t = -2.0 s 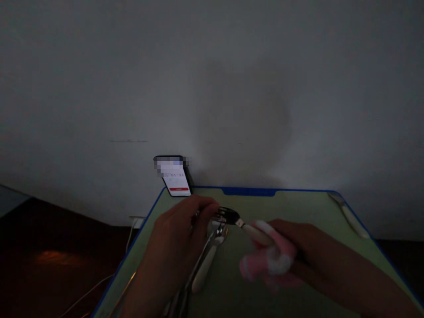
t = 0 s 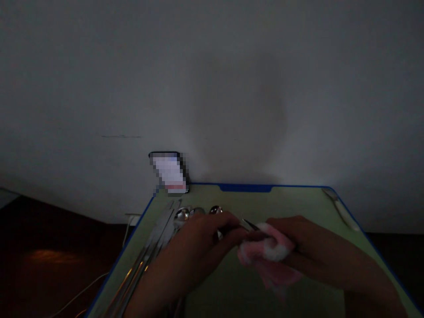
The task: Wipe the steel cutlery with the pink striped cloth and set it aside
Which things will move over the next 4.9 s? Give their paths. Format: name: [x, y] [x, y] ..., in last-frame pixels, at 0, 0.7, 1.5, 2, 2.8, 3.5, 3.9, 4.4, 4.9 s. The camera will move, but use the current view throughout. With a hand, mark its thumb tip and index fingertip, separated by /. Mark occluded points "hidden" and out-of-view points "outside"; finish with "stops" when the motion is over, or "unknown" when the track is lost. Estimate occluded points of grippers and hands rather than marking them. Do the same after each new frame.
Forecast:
pink and white striped cloth: [270, 254] [265, 265] [278, 280] [281, 232] [270, 259] [259, 274] [267, 273] [265, 268] [265, 266]
white-handled steel fork: [253, 227] [251, 227] [254, 236] [262, 218] [252, 226] [251, 230] stops
left hand: [246, 231]/[250, 235] [244, 227]/[247, 238] [236, 217]/[225, 240] [229, 212]/[227, 234] [234, 229]/[240, 222] [243, 243]/[237, 252] [238, 244]/[240, 242] [235, 243]/[237, 251] [236, 243]/[238, 251]
right hand: [268, 256]/[271, 258] [259, 246]/[260, 253] [264, 252]/[266, 258] [281, 231]/[272, 222] [264, 244]/[269, 247] [247, 249]/[254, 260] [258, 242]/[268, 255] [254, 238]/[267, 254] [255, 239]/[268, 253]

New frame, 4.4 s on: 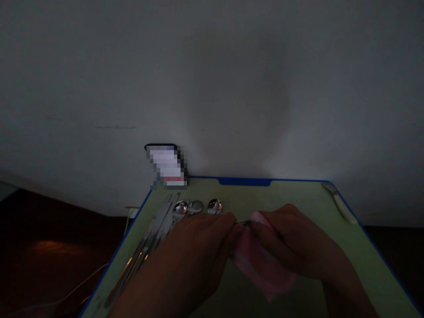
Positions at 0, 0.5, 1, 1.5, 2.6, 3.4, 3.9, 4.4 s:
pink and white striped cloth: [262, 261] [263, 259] [261, 259] [262, 264] [264, 263] [286, 302] [281, 292] [288, 298]
white-handled steel fork: [246, 223] [247, 223] [246, 224] [243, 224] [240, 229] [243, 256] [259, 259] [258, 264]
left hand: [233, 235]/[235, 244] [234, 235]/[236, 244] [231, 238]/[233, 248] [235, 236]/[227, 249] [224, 219]/[223, 227] [246, 275]/[246, 253] [273, 287]/[251, 283] [260, 277]/[242, 275]
right hand: [252, 231]/[266, 247] [253, 232]/[266, 246] [253, 234]/[267, 246] [252, 235]/[265, 247] [254, 250]/[259, 248] [258, 279]/[263, 273] [263, 270]/[265, 271] [272, 283]/[271, 276]

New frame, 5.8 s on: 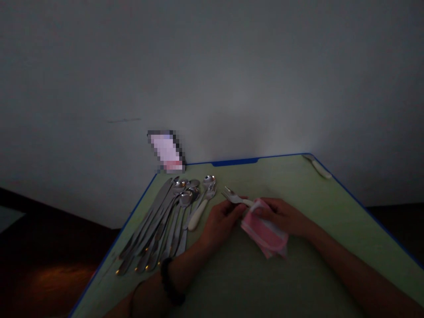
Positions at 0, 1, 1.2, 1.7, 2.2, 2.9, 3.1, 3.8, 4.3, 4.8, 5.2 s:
pink and white striped cloth: [264, 230] [270, 231] [267, 199] [265, 188] [256, 197] [262, 193] [260, 194] [258, 195] stops
white-handled steel fork: [244, 201] [235, 196] [234, 200] [239, 199] [249, 220] [254, 213] [252, 214] stops
left hand: [245, 207]/[247, 202] [235, 198]/[241, 200] [232, 197]/[241, 202] [240, 206]/[244, 204] [257, 221]/[259, 222] [257, 220]/[262, 215] [256, 223]/[261, 216] stops
right hand: [256, 215]/[258, 218] [262, 216]/[264, 221] [281, 180]/[267, 186] [283, 183]/[269, 180] [262, 195]/[256, 196] [265, 187]/[271, 205] [265, 191]/[267, 204] [261, 197]/[259, 201] [261, 197]/[261, 203] stops

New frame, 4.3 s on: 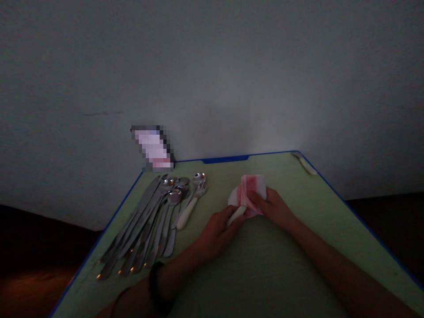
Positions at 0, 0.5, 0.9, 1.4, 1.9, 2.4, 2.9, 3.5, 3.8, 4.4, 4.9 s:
pink and white striped cloth: [248, 193] [248, 194] [247, 195] [251, 191] [251, 187] [252, 187] [247, 185] [248, 189] [243, 192] [253, 187] [245, 190]
left hand: [244, 218]/[246, 218] [244, 218]/[248, 217] [244, 218]/[248, 215] [244, 218]/[249, 211] [242, 217]/[246, 212] [242, 216]/[246, 208] [242, 215]/[244, 210] [245, 219]/[247, 213] [244, 222]/[247, 213] [242, 217]/[249, 215] [245, 219]/[239, 235]
right hand: [250, 194]/[250, 200] [250, 195]/[252, 202] [250, 194]/[251, 202] [259, 185]/[254, 199] [260, 182]/[251, 189] [252, 193]/[246, 192] [260, 185]/[248, 188] [254, 189]/[254, 203] [247, 200]/[244, 197] [263, 180]/[259, 191] [252, 195]/[250, 211]

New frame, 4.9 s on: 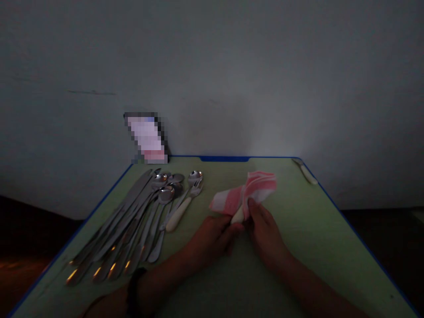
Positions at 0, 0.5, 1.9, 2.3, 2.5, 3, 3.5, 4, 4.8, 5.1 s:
pink and white striped cloth: [245, 194] [261, 186] [252, 205] [237, 205] [243, 203] [265, 189] [237, 193] stops
white-handled steel fork: [239, 216] [234, 185] [246, 197] [246, 201] [242, 223] [253, 224] [243, 195] [269, 182] [297, 173] [299, 173]
left hand: [242, 226]/[234, 243] [229, 208]/[230, 222] [238, 223]/[234, 238] [240, 230]/[231, 245] [242, 237]/[226, 249] [244, 245]/[231, 261] [237, 217]/[236, 236] [238, 224]/[238, 230] [232, 230]/[241, 220] [231, 230]/[242, 222]
right hand: [252, 202]/[249, 218] [272, 189]/[269, 185] [263, 198]/[254, 195] [244, 207]/[236, 207] [252, 198]/[243, 206] [271, 184]/[265, 190] [249, 206]/[247, 200] [272, 185]/[259, 189] [302, 182]/[300, 176] [302, 181]/[302, 176]

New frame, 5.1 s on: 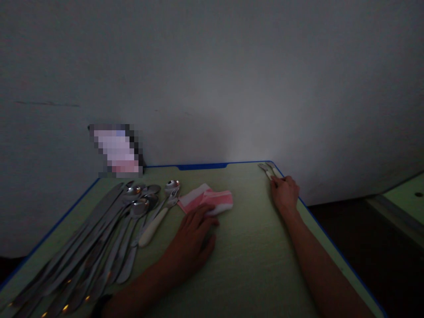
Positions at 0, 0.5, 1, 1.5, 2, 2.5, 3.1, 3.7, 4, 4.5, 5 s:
pink and white striped cloth: [205, 200] [205, 200] [205, 200] [205, 200] [205, 200] [203, 206] [199, 178] [223, 171] [226, 168] [223, 165] [193, 179]
white-handled steel fork: [159, 219] [159, 219] [159, 219] [159, 219] [159, 219] [163, 219] [168, 219] [196, 214] [193, 212] [192, 213] [181, 205]
left hand: [209, 236]/[219, 226] [210, 236]/[220, 227] [211, 236]/[220, 227] [211, 235]/[220, 226] [210, 236]/[220, 227] [189, 209]/[188, 207] [166, 223]/[159, 227] [197, 214]/[195, 217] [195, 208]/[194, 215] [192, 213]/[197, 218] [183, 204]/[189, 214]
right hand: [273, 182]/[274, 177] [276, 184]/[278, 179] [278, 182]/[280, 175] [276, 183]/[278, 179] [275, 181]/[279, 177] [221, 213]/[216, 196] [219, 183]/[217, 185] [230, 180]/[220, 178] [231, 177]/[233, 174] [225, 175]/[230, 165] [202, 185]/[208, 186]

